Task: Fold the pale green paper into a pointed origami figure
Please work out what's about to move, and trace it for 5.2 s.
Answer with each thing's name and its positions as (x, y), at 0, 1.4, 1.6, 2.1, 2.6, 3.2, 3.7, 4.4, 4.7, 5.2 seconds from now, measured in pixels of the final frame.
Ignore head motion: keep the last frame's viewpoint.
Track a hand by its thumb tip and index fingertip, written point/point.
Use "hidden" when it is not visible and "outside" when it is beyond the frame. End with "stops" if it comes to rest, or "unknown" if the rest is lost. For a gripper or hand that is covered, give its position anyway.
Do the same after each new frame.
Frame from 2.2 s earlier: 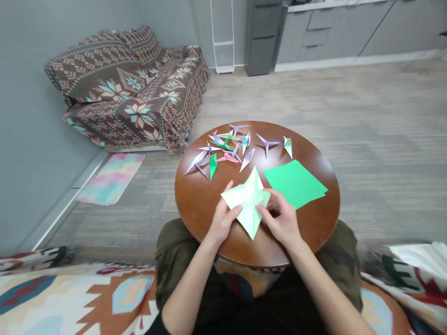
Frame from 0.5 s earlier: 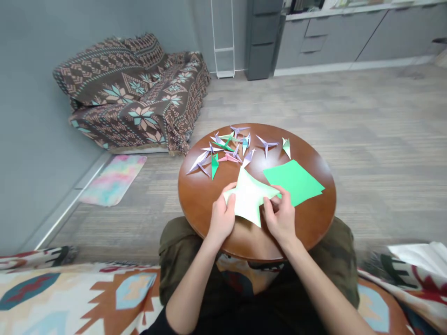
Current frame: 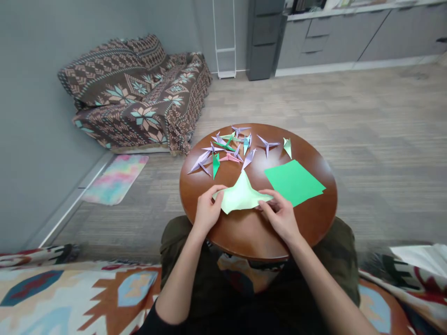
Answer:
pale green origami paper: (242, 195) (251, 203) (251, 204) (255, 204) (256, 205) (255, 207) (255, 212) (258, 204) (251, 199) (252, 206)
left hand: (224, 192)/(228, 191) (245, 201)/(252, 200) (247, 202)/(254, 203) (255, 214)/(256, 194) (252, 204)/(250, 195) (260, 213)/(257, 214) (262, 215)/(259, 218) (256, 208)/(249, 200) (249, 203)/(244, 201) (251, 205)/(245, 203)
right hand: (259, 202)/(258, 194) (257, 203)/(253, 206) (253, 206)/(252, 199) (261, 200)/(261, 205) (273, 192)/(272, 196) (255, 206)/(258, 210) (261, 198)/(268, 213) (260, 198)/(260, 197) (256, 204)/(260, 203) (254, 205)/(259, 197)

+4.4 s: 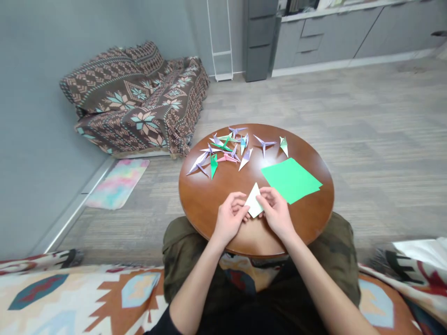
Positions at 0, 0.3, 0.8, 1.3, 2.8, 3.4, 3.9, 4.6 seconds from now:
pale green origami paper: (254, 202) (248, 197) (249, 204) (254, 201) (246, 205) (248, 205) (245, 199) (243, 204)
left hand: (252, 206)/(246, 198) (245, 201)/(241, 200) (248, 203)/(242, 201) (243, 200)/(243, 199) (244, 202)/(239, 197) (248, 207)/(244, 203) (240, 202)/(238, 197) (232, 200)/(242, 194)
right hand: (256, 196)/(257, 195) (252, 201)/(256, 201) (251, 203)/(255, 196) (255, 202)/(259, 201) (250, 203)/(252, 198) (248, 206)/(256, 215) (254, 202)/(252, 205) (251, 207)/(248, 211)

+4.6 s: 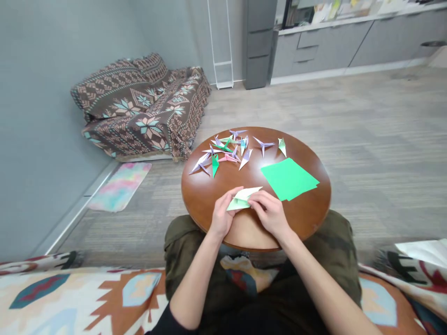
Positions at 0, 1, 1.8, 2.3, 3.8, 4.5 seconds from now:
pale green origami paper: (242, 198) (241, 201) (244, 210) (253, 203) (253, 205) (259, 210)
left hand: (232, 194)/(242, 189) (229, 196)/(244, 194) (244, 212)/(250, 202) (250, 203)/(248, 200) (253, 200)/(253, 198) (262, 210)/(264, 208)
right hand: (250, 201)/(247, 205) (247, 205)/(248, 206) (246, 216)/(247, 214) (258, 200)/(256, 203) (258, 204)/(263, 198) (262, 203)/(267, 194)

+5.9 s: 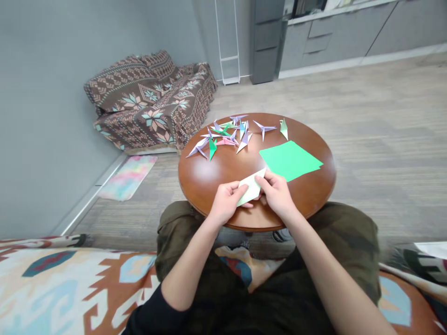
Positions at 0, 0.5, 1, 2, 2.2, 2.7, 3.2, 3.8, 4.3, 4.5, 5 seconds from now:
pale green origami paper: (251, 188) (251, 189) (253, 191) (254, 198) (254, 198) (254, 200) (253, 202) (253, 203) (253, 204) stops
right hand: (253, 175)/(255, 184) (248, 183)/(251, 184) (267, 167)/(264, 175) (252, 179)/(251, 186) (252, 179)/(253, 185) (248, 183)/(252, 186) (251, 181)/(253, 186) (248, 185)/(253, 187) (249, 184)/(258, 191) (254, 179)/(255, 189) (253, 180)/(253, 186)

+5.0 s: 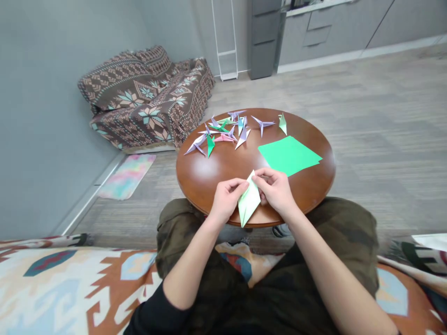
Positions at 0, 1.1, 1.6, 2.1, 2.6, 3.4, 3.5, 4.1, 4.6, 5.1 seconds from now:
pale green origami paper: (248, 199) (247, 203) (247, 203) (248, 202) (247, 195) (246, 152) (245, 153) (235, 159) (235, 160) (232, 163)
left hand: (253, 183)/(253, 189) (254, 183)/(252, 189) (255, 182)/(252, 188) (255, 185)/(252, 190) (251, 183)/(251, 188) (242, 152)/(235, 145) (236, 148)/(226, 142) (236, 152)/(238, 159) (236, 152)/(237, 160) (237, 156)/(236, 160)
right hand: (251, 176)/(251, 182) (246, 181)/(251, 183) (245, 181)/(250, 183) (255, 171)/(256, 186) (253, 171)/(256, 178) (249, 150)/(256, 156) (248, 152)/(255, 159) (236, 155)/(240, 164) (234, 159)/(243, 166) (230, 160)/(238, 169)

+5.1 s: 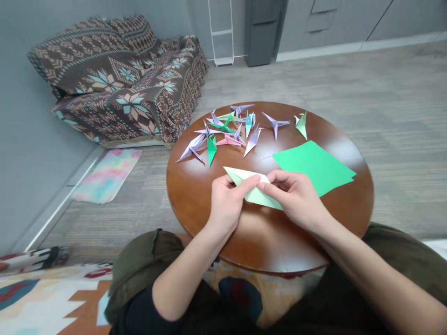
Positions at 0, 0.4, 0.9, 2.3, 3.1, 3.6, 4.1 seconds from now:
pale green origami paper: (254, 187) (252, 186) (247, 183) (244, 187) (265, 181) (255, 181) (250, 191)
left hand: (262, 178)/(257, 181) (262, 175)/(258, 179) (256, 172)/(251, 174) (261, 198)/(257, 191) (265, 193)/(256, 199) (252, 192)/(246, 196) (250, 190)/(240, 194)
right hand: (253, 186)/(262, 195) (258, 186)/(264, 193) (262, 181)/(264, 189) (260, 184)/(260, 181) (264, 193)/(267, 201) (277, 183)/(273, 189) (254, 189)/(260, 197)

